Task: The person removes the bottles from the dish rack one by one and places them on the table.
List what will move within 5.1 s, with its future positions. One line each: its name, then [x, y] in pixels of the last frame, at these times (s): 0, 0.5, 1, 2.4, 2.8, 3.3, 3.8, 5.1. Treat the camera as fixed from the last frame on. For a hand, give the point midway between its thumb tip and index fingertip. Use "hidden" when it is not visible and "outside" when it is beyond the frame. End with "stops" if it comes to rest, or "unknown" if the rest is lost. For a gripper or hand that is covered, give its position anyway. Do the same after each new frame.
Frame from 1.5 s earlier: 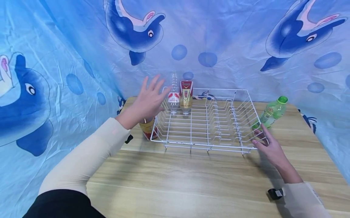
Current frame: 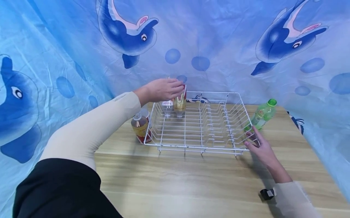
left hand: [174, 91] [177, 93] [180, 95] [179, 98] [180, 98] [179, 98] [179, 98] [180, 94]

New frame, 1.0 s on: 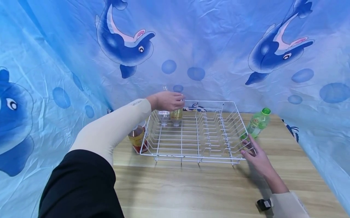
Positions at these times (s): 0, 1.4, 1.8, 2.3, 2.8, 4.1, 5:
tea bottle with red and gold label: [177, 113] [176, 114] [176, 113] [177, 112] [178, 112] [180, 111] [185, 112]

